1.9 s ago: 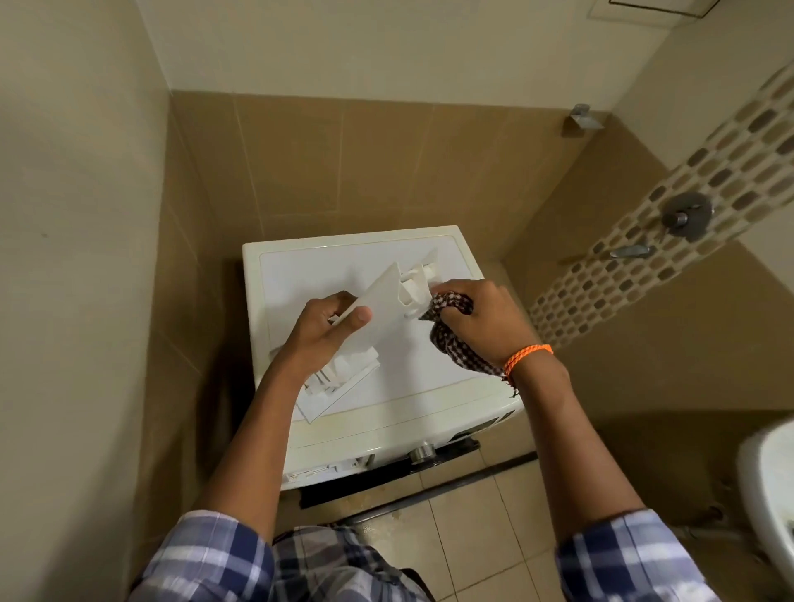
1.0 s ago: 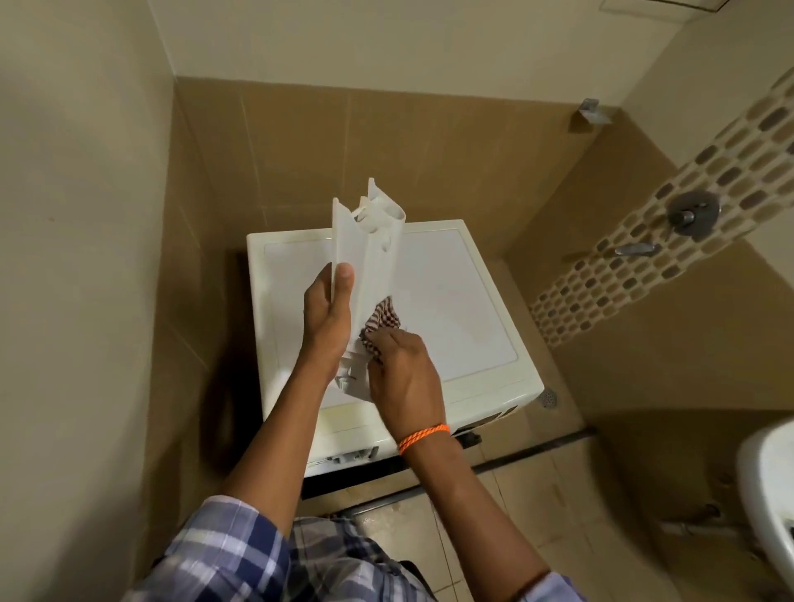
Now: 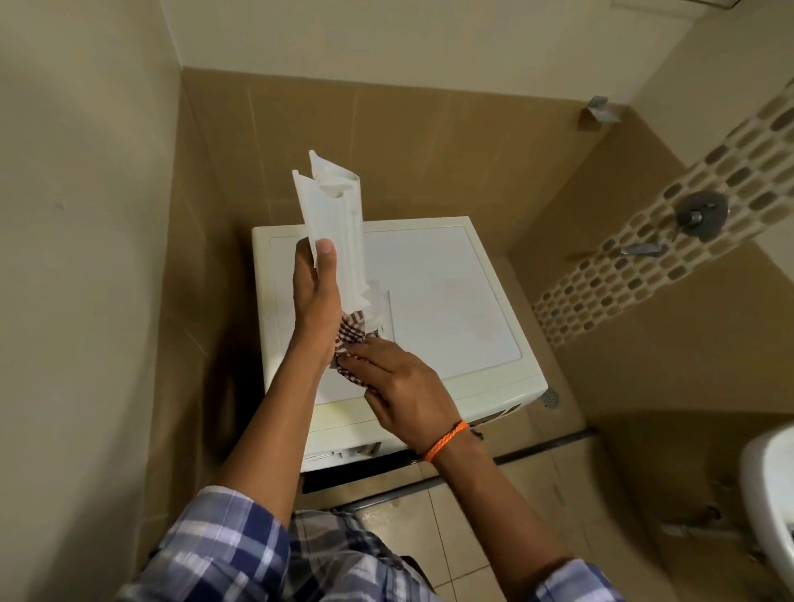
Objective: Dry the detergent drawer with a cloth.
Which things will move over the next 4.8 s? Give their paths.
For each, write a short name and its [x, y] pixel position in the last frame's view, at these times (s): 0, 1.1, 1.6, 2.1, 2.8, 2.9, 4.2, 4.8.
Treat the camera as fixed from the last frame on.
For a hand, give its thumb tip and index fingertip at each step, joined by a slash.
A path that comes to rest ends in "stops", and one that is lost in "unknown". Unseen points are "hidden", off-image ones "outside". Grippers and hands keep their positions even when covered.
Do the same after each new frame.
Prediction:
white plastic detergent drawer: [344, 258] [360, 265] [355, 264] [362, 263] [362, 266] [359, 263] [381, 267] [379, 293]
checkered cloth: [351, 343] [395, 366] [383, 372] [369, 347] [362, 357] [386, 390] [411, 323] [437, 360]
left hand: [324, 241]/[316, 230] [336, 241]/[350, 249] [341, 238]/[346, 241] [346, 242]/[348, 244] [347, 242]/[351, 256] [340, 237]/[347, 259] [348, 234]/[359, 262] [336, 235]/[358, 266]
right hand: [375, 390]/[343, 358] [411, 386]/[396, 371] [395, 376]/[390, 337] [377, 393]/[364, 352] [374, 377]/[361, 362] [395, 363]/[384, 356] [421, 343]/[412, 331] [397, 325]/[409, 316]

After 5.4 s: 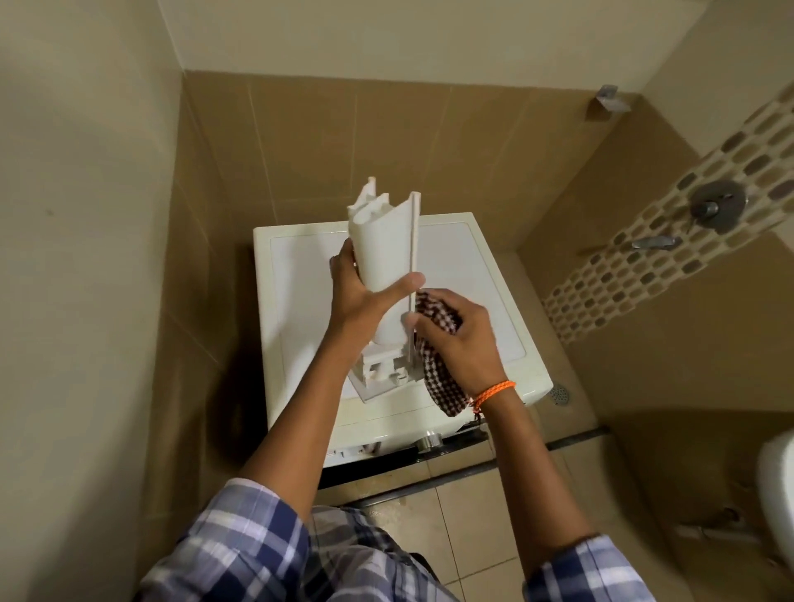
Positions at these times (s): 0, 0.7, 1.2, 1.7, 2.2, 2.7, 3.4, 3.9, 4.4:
white plastic detergent drawer: [387, 283] [384, 270] [370, 268] [357, 275] [357, 298] [375, 310] [377, 320] [363, 328] [376, 356]
checkered cloth: [438, 357] [368, 382] [368, 409] [384, 399] [457, 284] [415, 334] [413, 354] [364, 289] [388, 285]
left hand: [422, 277]/[367, 239] [434, 277]/[351, 222] [413, 276]/[336, 216] [390, 270]/[337, 230] [371, 294]/[367, 264] [370, 302]/[388, 275] [379, 302]/[386, 283] [337, 281]/[376, 300] [338, 299]/[378, 331]
right hand: [412, 313]/[418, 297] [376, 397]/[357, 380] [387, 392]/[354, 375] [410, 380]/[383, 359] [509, 277]/[508, 260] [407, 355]/[420, 324] [427, 366]/[417, 349] [389, 339]/[374, 291] [403, 306]/[400, 274]

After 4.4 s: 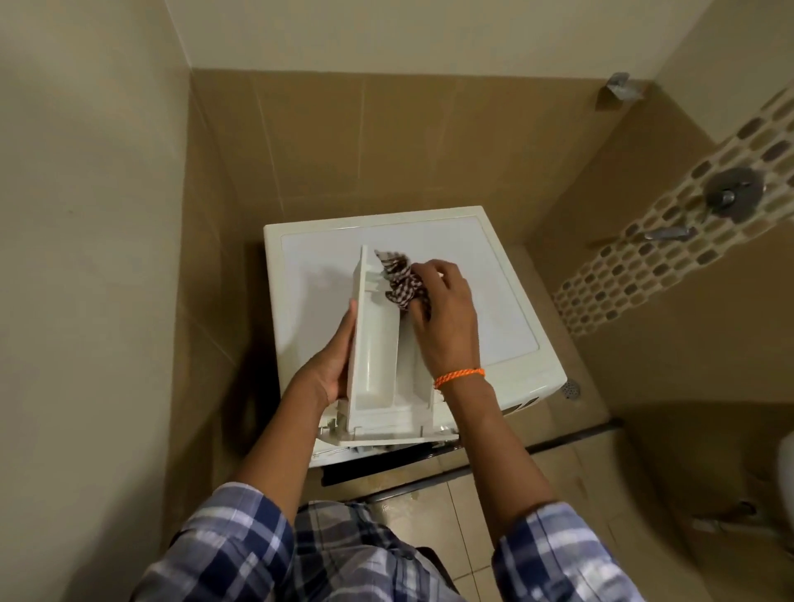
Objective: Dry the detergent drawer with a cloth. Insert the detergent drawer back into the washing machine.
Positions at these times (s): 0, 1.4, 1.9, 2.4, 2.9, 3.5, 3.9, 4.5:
white plastic detergent drawer: [391, 351] [379, 352] [357, 357] [375, 461] [369, 542] [355, 539] [349, 527] [346, 488]
checkered cloth: [402, 281] [364, 398] [469, 399] [453, 505] [424, 589] [398, 587] [394, 555] [389, 512]
left hand: [353, 295]/[392, 327] [376, 336]/[394, 323] [309, 308]/[355, 315] [329, 398]/[384, 417] [327, 504]/[345, 506] [326, 495]/[329, 535] [317, 491]/[329, 523] [321, 475]/[323, 475]
right hand: [418, 301]/[414, 270] [369, 394]/[356, 379] [453, 337]/[474, 368] [407, 440]/[417, 412] [409, 517]/[407, 488] [388, 515]/[383, 497] [382, 518]/[380, 500] [384, 456]/[373, 455]

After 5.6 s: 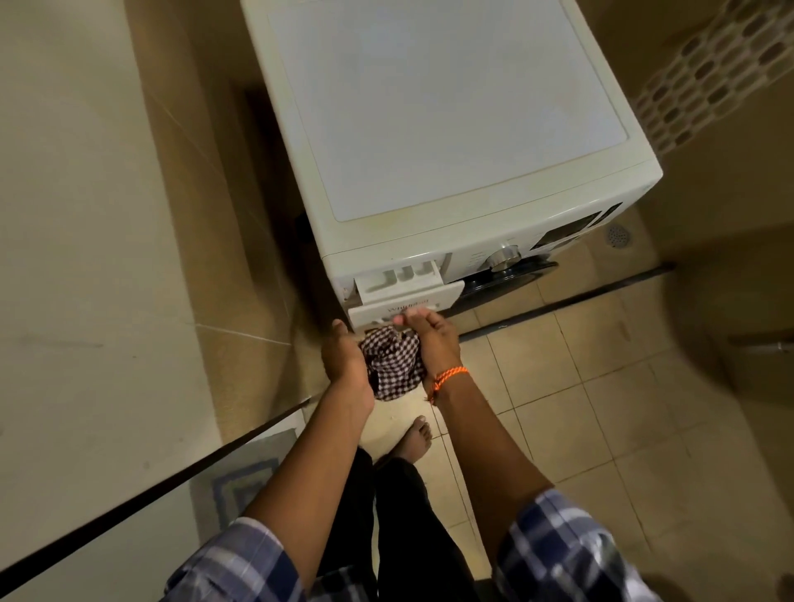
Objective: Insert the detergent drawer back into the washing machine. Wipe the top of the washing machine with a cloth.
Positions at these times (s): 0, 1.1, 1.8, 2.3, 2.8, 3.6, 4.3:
white plastic detergent drawer: [402, 292] [408, 315] [410, 314] [396, 273] hidden hidden [395, 277]
checkered cloth: [393, 361] [415, 414] [414, 416] [386, 331] [405, 283] [416, 186] [583, 152]
left hand: [336, 314]/[356, 334] [404, 356]/[413, 376] [399, 362]/[404, 375] [360, 278]/[371, 301] [376, 257]/[385, 256] [347, 170]/[346, 152] [365, 168]/[350, 143]
right hand: [404, 318]/[397, 322] [430, 362]/[413, 373] [430, 364]/[413, 376] [396, 277]/[385, 294] [418, 253]/[418, 244] [363, 199]/[377, 169] [546, 151]/[552, 129]

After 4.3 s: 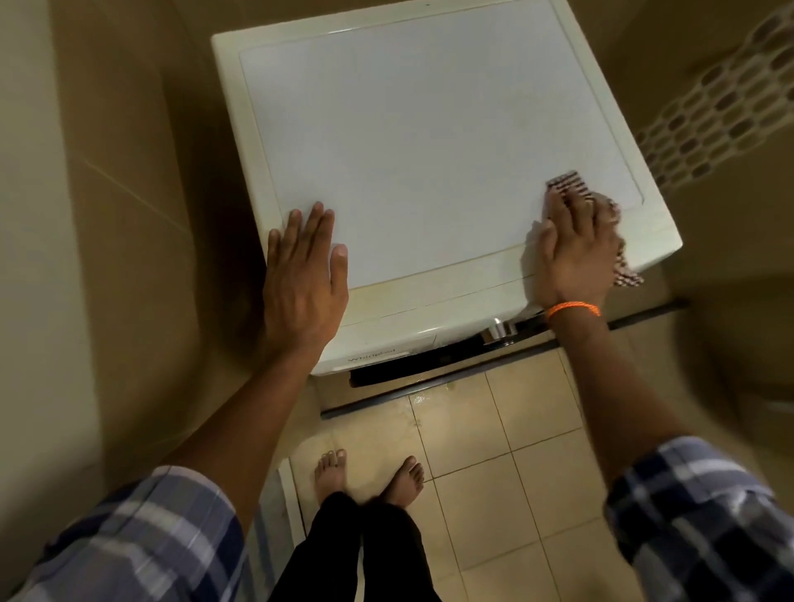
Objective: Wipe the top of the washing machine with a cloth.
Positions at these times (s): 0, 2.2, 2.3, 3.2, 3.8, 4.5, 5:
checkered cloth: [591, 226] hidden [534, 306] [500, 261] [640, 187] [425, 197] [490, 160]
left hand: [336, 243]/[323, 210] [345, 261]/[339, 222] [346, 263]/[339, 224] [339, 251]/[339, 216] [332, 246]/[295, 206] [338, 246]/[310, 198] [338, 240]/[307, 196]

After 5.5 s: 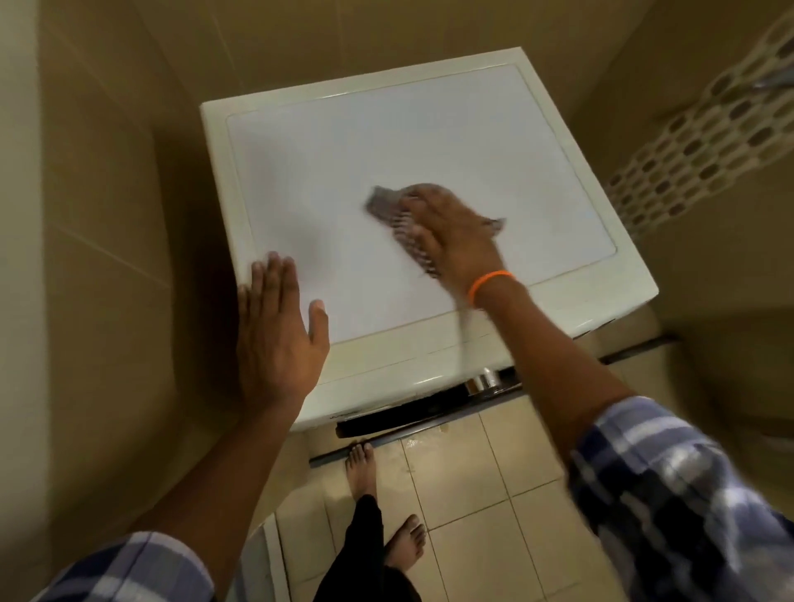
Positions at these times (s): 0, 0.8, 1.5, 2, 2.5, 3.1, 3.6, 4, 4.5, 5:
checkered cloth: [422, 223] [275, 251] [444, 190] [371, 184] [474, 147] [381, 137] [452, 117] [249, 145] [532, 105] [244, 141]
left hand: [314, 300]/[279, 258] [312, 296]/[241, 252] [317, 297]/[277, 258] [313, 276]/[273, 236] [288, 219]/[251, 183] [292, 221]/[246, 171] [293, 223]/[260, 175] [293, 223]/[241, 183] [296, 221]/[246, 180] [291, 221]/[233, 185]
right hand: [411, 224]/[404, 200] [255, 263]/[231, 243] [426, 190]/[432, 167] [357, 183]/[351, 162] [458, 149]/[468, 131] [369, 138]/[367, 118] [438, 122]/[444, 101] [233, 154]/[217, 130] [518, 105]/[528, 94] [226, 154]/[211, 130]

